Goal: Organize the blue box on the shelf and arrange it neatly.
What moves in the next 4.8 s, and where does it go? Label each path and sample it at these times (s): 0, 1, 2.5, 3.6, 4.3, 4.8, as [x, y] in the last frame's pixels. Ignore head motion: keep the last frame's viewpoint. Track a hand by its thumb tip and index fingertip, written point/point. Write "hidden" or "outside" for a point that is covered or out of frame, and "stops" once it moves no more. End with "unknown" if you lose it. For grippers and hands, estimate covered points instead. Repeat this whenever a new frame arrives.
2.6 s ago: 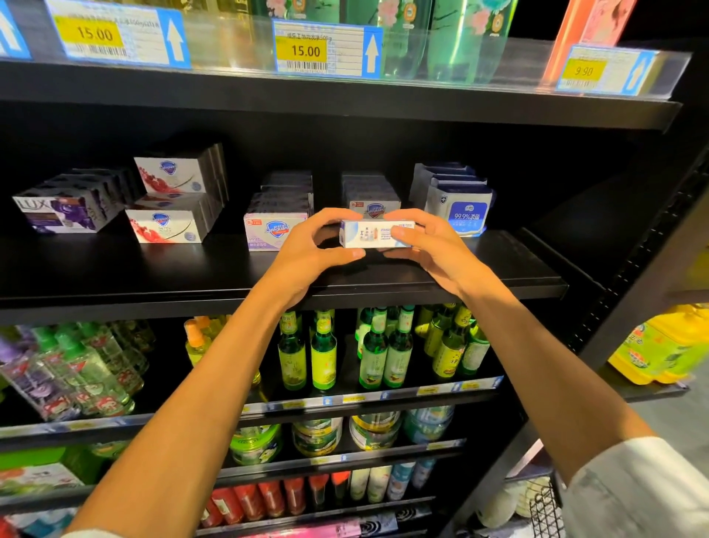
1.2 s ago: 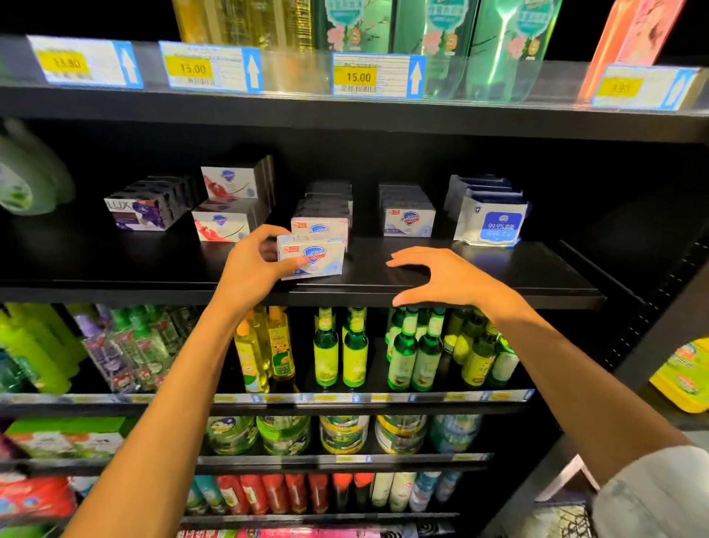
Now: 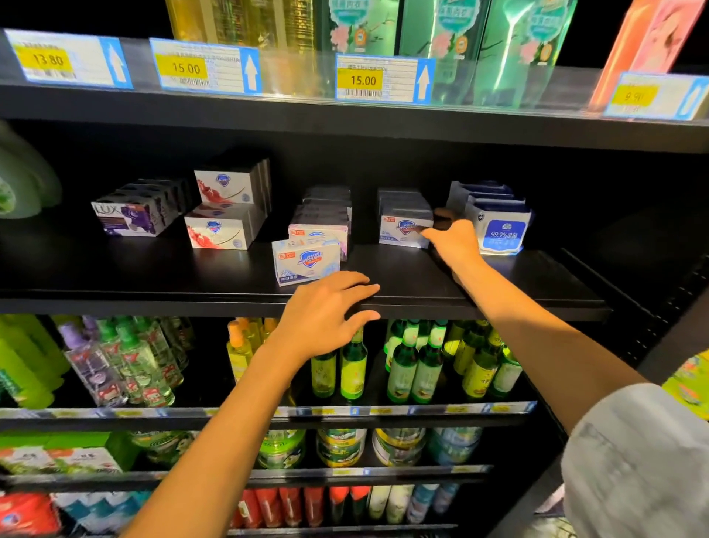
white and blue Safeguard soap box: [404, 230] [425, 246] [425, 249] [418, 251] stops
left hand: [376, 309]/[375, 282] [402, 275]/[399, 217] [400, 264]/[395, 234] [397, 256]/[395, 240] [401, 256]/[394, 236] [397, 261]/[394, 237]
right hand: [418, 230]/[432, 238] [444, 244]/[447, 243] [439, 268]/[441, 228] [433, 277]/[437, 232] [431, 279]/[434, 229] [435, 261]/[434, 242]

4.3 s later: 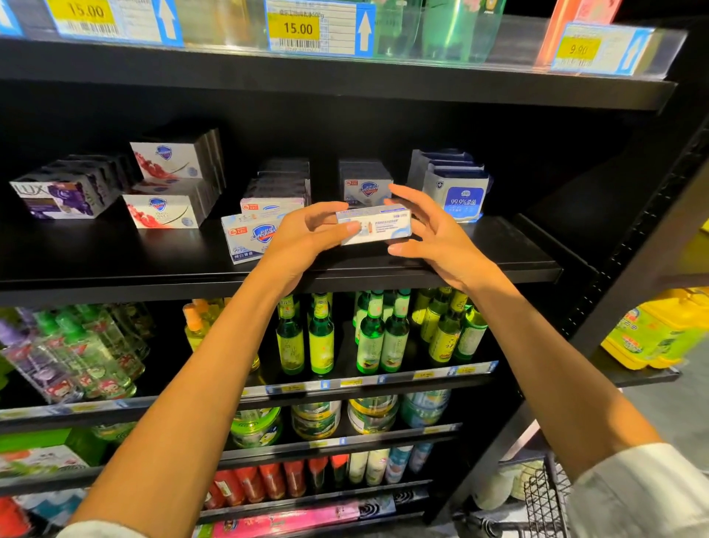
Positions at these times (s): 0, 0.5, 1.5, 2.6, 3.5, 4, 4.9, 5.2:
white and blue Safeguard soap box: [374, 224] [377, 220] [296, 249] [271, 244] stops
white and blue Safeguard soap box: [367, 191] [367, 191] [367, 191] [367, 191] [365, 193] [373, 209] [379, 227] [376, 223]
left hand: [357, 225]/[350, 206] [353, 231]/[351, 206] [287, 258]/[264, 235] [308, 271]/[298, 257] [350, 284]/[344, 258] [343, 277]/[343, 260] [367, 260]/[363, 205] [367, 253]/[355, 207]
right hand: [390, 248]/[392, 197] [392, 229]/[391, 210] [364, 282]/[359, 246] [368, 219]/[367, 215] [367, 189]/[390, 178] [379, 210]/[397, 200] [394, 222]/[395, 204] [386, 248]/[391, 197]

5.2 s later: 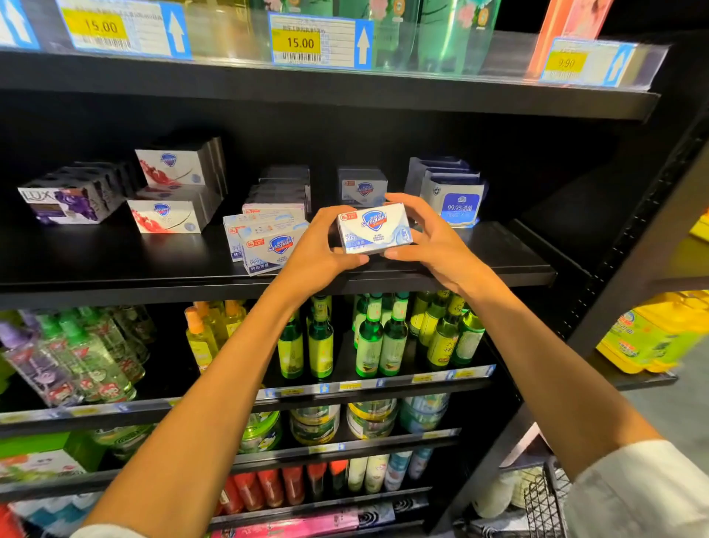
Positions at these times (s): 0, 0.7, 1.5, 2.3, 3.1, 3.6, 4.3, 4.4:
white and blue Safeguard soap box: [374, 227] [376, 232] [378, 230] [381, 223] [380, 227] [383, 225] [361, 221] [335, 206]
left hand: [366, 257]/[354, 212] [367, 251]/[359, 216] [367, 242]/[356, 215] [371, 248]/[353, 200] [371, 235]/[350, 201] [366, 232]/[358, 209] [357, 231]/[333, 203] [332, 217]/[304, 192]
right hand: [384, 252]/[389, 203] [389, 244]/[390, 205] [391, 239]/[393, 211] [392, 254]/[394, 209] [396, 242]/[394, 215] [397, 236]/[394, 211] [380, 248]/[380, 220] [369, 263]/[369, 233]

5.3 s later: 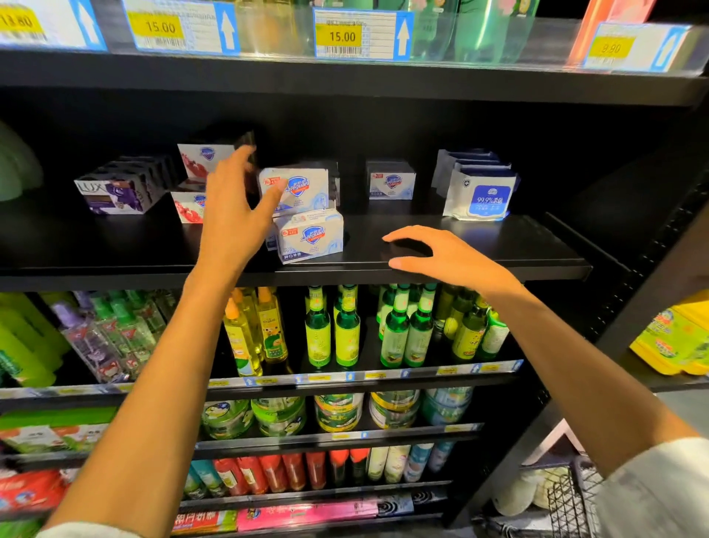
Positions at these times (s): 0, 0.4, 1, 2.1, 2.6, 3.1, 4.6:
white and blue Safeguard soap box: [391, 184] [391, 184] [389, 183] [422, 211] [429, 208] [423, 208] [429, 211]
left hand: [283, 183]/[255, 150] [394, 256]/[384, 235] [401, 272]/[392, 251] [409, 254]/[397, 254] [409, 242]/[404, 181] [413, 233]/[401, 193] [410, 220]/[402, 198]
right hand: [391, 262]/[385, 238] [400, 225]/[401, 211] [389, 188]/[411, 167] [433, 216]/[440, 204] [440, 215]/[440, 203] [433, 231]/[437, 188] [438, 222]/[440, 199]

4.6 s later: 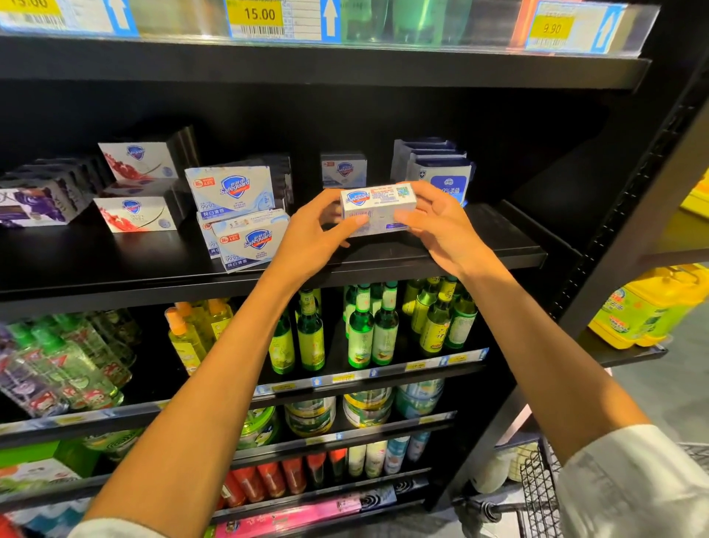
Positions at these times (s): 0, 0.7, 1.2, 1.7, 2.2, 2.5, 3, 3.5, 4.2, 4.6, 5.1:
white and blue Safeguard soap box: [378, 207] [373, 206] [376, 207] [373, 210] [374, 210] [372, 214] [336, 200] [250, 197] [243, 198] stops
left hand: [361, 217]/[353, 193] [363, 234]/[349, 189] [368, 230]/[346, 179] [361, 233]/[354, 196] [361, 218]/[354, 196] [362, 225]/[348, 190] [332, 205]/[306, 179] [244, 200]/[211, 175] [233, 207]/[194, 175] [364, 271]/[354, 245] [374, 277]/[371, 242]
right hand: [392, 217]/[393, 192] [389, 216]/[395, 182] [388, 225]/[388, 195] [386, 217]/[384, 198] [390, 222]/[387, 198] [388, 215]/[384, 197] [372, 243]/[366, 218] [365, 269]/[355, 242] [365, 260]/[356, 241] [370, 218]/[366, 209] [350, 185]/[364, 168]

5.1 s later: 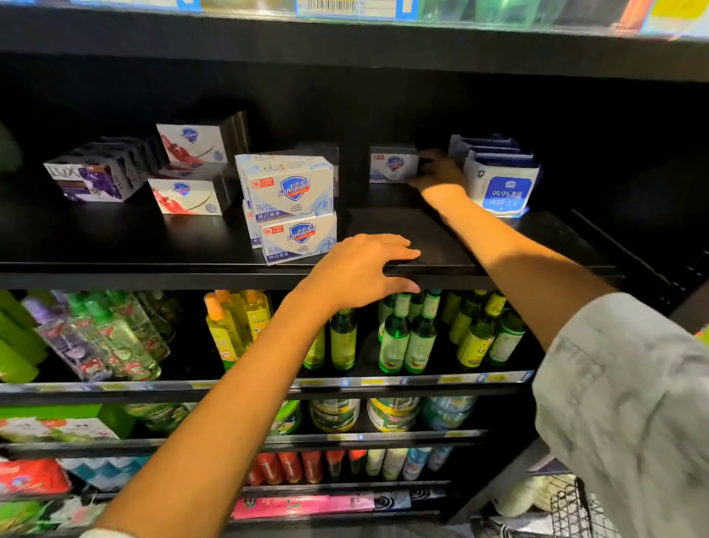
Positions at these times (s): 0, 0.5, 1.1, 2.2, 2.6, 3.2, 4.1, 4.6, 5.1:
white and blue Safeguard soap box: [393, 165] [389, 166] [387, 175] [445, 221] [432, 220] [435, 226] [446, 232] [444, 238] [438, 230]
left hand: [419, 284]/[418, 246] [419, 283]/[420, 245] [422, 286]/[418, 248] [414, 238]/[409, 181] [413, 238]/[404, 187] [412, 232]/[404, 185] [413, 232]/[411, 196] [415, 225]/[405, 186] [407, 216]/[401, 186]
right hand: [399, 181]/[415, 164] [394, 177]/[411, 159] [395, 180]/[405, 166] [458, 208]/[452, 194] [437, 238]/[449, 178] [441, 232]/[446, 192] [442, 230]/[442, 199] [445, 222]/[447, 199] [438, 241]/[451, 178]

